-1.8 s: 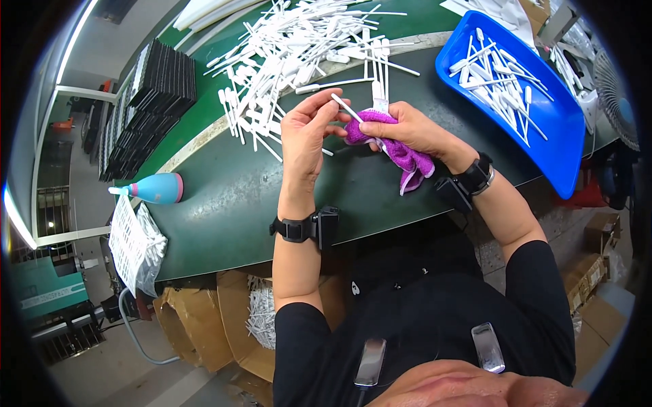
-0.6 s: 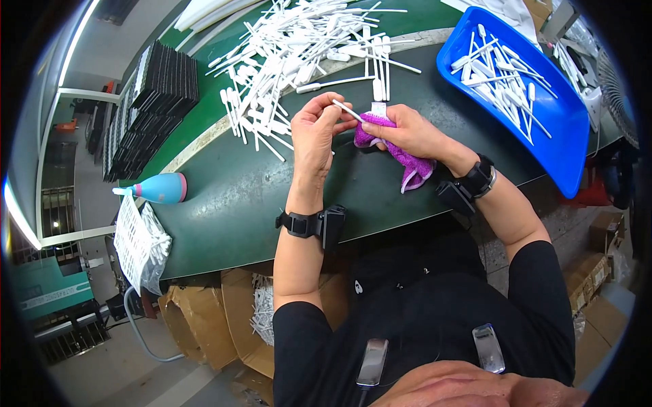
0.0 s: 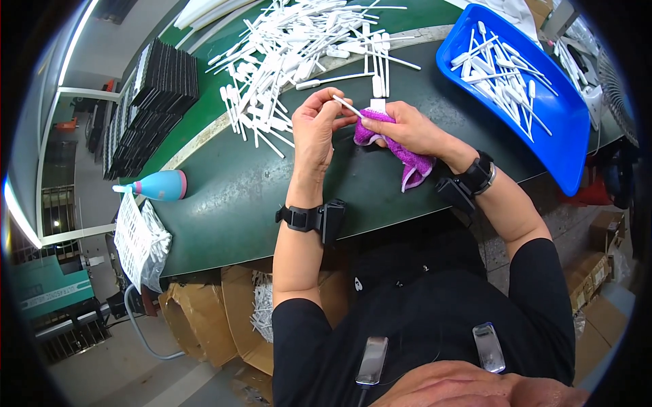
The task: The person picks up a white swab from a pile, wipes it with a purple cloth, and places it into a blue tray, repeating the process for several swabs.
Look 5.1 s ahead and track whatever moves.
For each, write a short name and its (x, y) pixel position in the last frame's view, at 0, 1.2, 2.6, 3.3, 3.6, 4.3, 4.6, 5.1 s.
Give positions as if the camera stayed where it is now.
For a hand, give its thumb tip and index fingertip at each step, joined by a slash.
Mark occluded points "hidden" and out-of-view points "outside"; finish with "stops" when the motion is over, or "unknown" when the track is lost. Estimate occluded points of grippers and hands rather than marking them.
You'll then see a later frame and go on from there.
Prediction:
white swab: (357, 113) (358, 118) (366, 114) (366, 116) (368, 117) (369, 109) stops
left hand: (338, 101)/(344, 94) (340, 101)/(346, 100) (352, 106)/(359, 100) (359, 111)/(356, 98) (362, 112)/(359, 104) (365, 112)/(358, 95) (365, 112)/(363, 99) (358, 105)/(361, 92)
right hand: (364, 123)/(371, 135) (362, 127)/(376, 138) (371, 120)/(382, 132) (369, 121)/(382, 122) (371, 123)/(382, 126) (376, 116)/(380, 119) (376, 118)/(379, 118) (377, 117)/(375, 113)

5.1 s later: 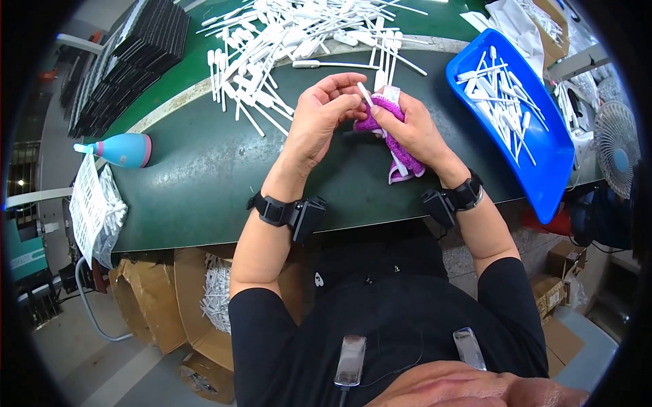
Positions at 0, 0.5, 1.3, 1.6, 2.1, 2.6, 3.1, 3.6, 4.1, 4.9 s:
purple cloth: (393, 142) (395, 142) (400, 138) (399, 134) (392, 143) (392, 102) (394, 86) (414, 114) (403, 92) (395, 126)
white swab: (372, 104) (367, 104) (387, 124) (388, 127) (354, 129) (364, 88) (336, 70) (380, 122) (368, 124) (369, 67)
left hand: (360, 95)/(365, 83) (360, 99)/(364, 83) (358, 90)/(368, 81) (358, 90)/(368, 91) (351, 95)/(355, 100) (355, 103)/(354, 107) (355, 101)/(357, 106) (388, 139)/(374, 153) (388, 152)/(368, 148) (353, 88)/(356, 99)
right hand: (374, 113)/(371, 107) (372, 110)/(366, 107) (381, 100)/(365, 107) (381, 102)/(363, 109) (367, 107)/(354, 119) (396, 67)/(379, 62) (410, 65)/(392, 59) (446, 66)/(428, 85) (412, 70)/(393, 72) (388, 76)/(375, 87)

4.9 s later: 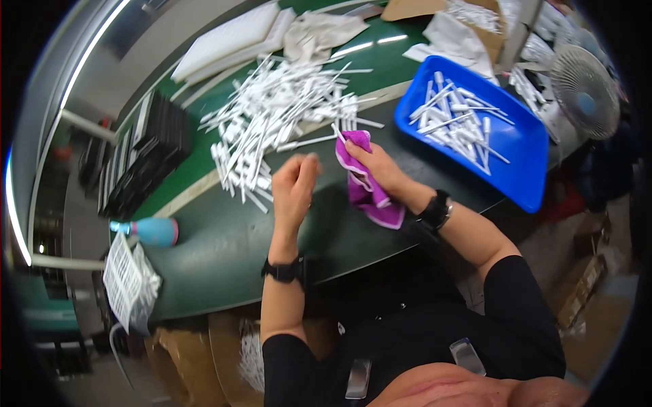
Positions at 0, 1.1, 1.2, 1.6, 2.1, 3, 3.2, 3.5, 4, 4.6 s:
purple cloth: (364, 183) (351, 187) (353, 190) (370, 211) (355, 184) (348, 171) (348, 170) (346, 166) (346, 166) (350, 152)
white swab: (339, 136) (339, 192) (333, 191) (423, 106) (487, 133) stops
white swab: (283, 197) (283, 197) (283, 197) (283, 197) (283, 197) (279, 220) (283, 185) (289, 144) (303, 139) (345, 142)
left hand: (320, 163)/(327, 171) (357, 220)/(363, 214) (353, 220)/(359, 216) (437, 156)/(446, 142) (266, 221)/(268, 217) (260, 203)/(261, 196) (263, 199)/(262, 187) (296, 156)/(304, 151) (305, 158)/(315, 151) (342, 170)/(349, 176)
right hand: (346, 144)/(340, 157) (336, 153)/(333, 159) (331, 158)/(332, 163) (339, 143)/(336, 152) (353, 136)/(340, 150) (352, 133)/(336, 137) (351, 131)/(335, 135) (354, 127)/(334, 133) stops

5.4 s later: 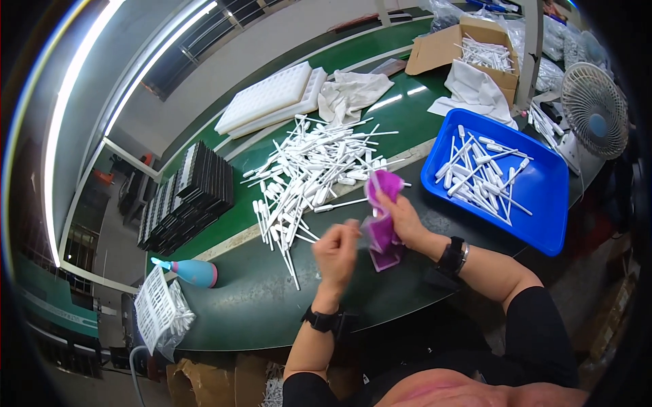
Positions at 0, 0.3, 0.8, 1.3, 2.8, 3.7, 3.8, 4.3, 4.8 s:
purple cloth: (381, 219) (373, 253) (384, 226) (372, 211) (385, 233) (384, 232) (381, 220) (400, 210) (378, 227)
white swab: (363, 230) (349, 231) (416, 233) hidden hidden hidden hidden hidden hidden
white swab: (289, 265) (289, 265) (289, 265) (289, 265) (337, 206) (337, 204) (339, 204) (395, 233) (368, 219)
left hand: (359, 226)/(360, 222) (331, 216)/(343, 218) (422, 266)/(421, 258) (413, 237)/(414, 228) (337, 213)/(349, 211) (330, 218)/(343, 226) (332, 217)/(346, 225) (397, 244)/(392, 255) (365, 232)/(360, 240)
right hand: (376, 195)/(369, 209) (352, 231)/(348, 242) (379, 195)/(373, 211) (371, 211)/(363, 220) (374, 199)/(367, 209) (373, 198)/(366, 208) (382, 185)/(371, 193) (408, 173)/(400, 185) (374, 198)/(365, 215)

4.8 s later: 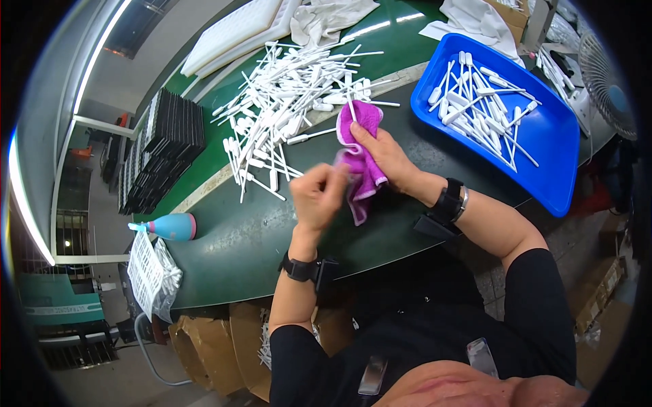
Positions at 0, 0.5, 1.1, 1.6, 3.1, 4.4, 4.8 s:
purple cloth: (360, 161) (357, 182) (361, 154) (370, 173) (390, 129) (370, 161) (359, 146)
white swab: (344, 153) (327, 176) (463, 111) hidden hidden hidden hidden
white swab: (263, 185) (263, 185) (263, 185) (265, 205) (386, 168) (340, 159) (453, 118)
left hand: (344, 166)/(339, 176) (292, 160)/(309, 173) (470, 152)/(457, 143) (272, 172)/(264, 180) (375, 168)/(379, 171) (330, 166)/(332, 158) (460, 162)/(459, 142)
right hand: (353, 127)/(344, 146) (332, 158)/(334, 178) (357, 146)/(354, 153) (343, 138)/(346, 156) (389, 96)/(372, 109) (350, 135)/(356, 159) (353, 144)/(361, 161)

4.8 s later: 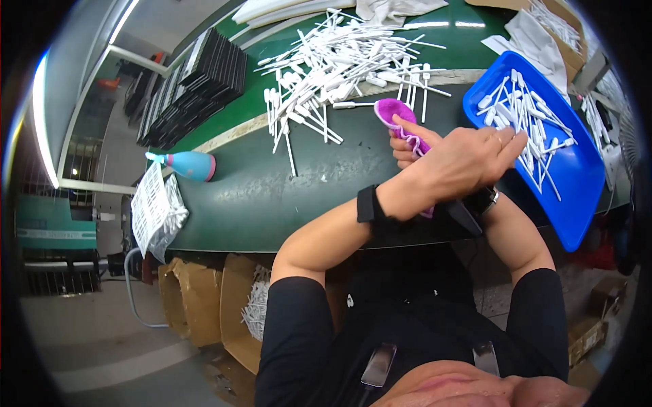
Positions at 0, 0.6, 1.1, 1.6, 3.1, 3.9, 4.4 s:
purple cloth: (402, 126) (410, 154) (409, 149) (405, 139) (418, 140) (415, 131) (432, 122)
white swab: hidden (314, 104) (363, 126) (352, 111) (408, 160) (393, 118) (422, 145)
left hand: (499, 167)/(504, 148) (323, 109)/(315, 112) (359, 131)/(358, 124) (364, 114)/(369, 108) (409, 160)/(411, 170) (397, 132)/(404, 134) (418, 156)/(417, 171)
right hand: (397, 123)/(401, 141) (394, 115)/(393, 133) (392, 113)/(387, 129) (398, 111)/(390, 117) (423, 96)/(408, 110) (431, 91)/(405, 106) (437, 89)/(418, 100)

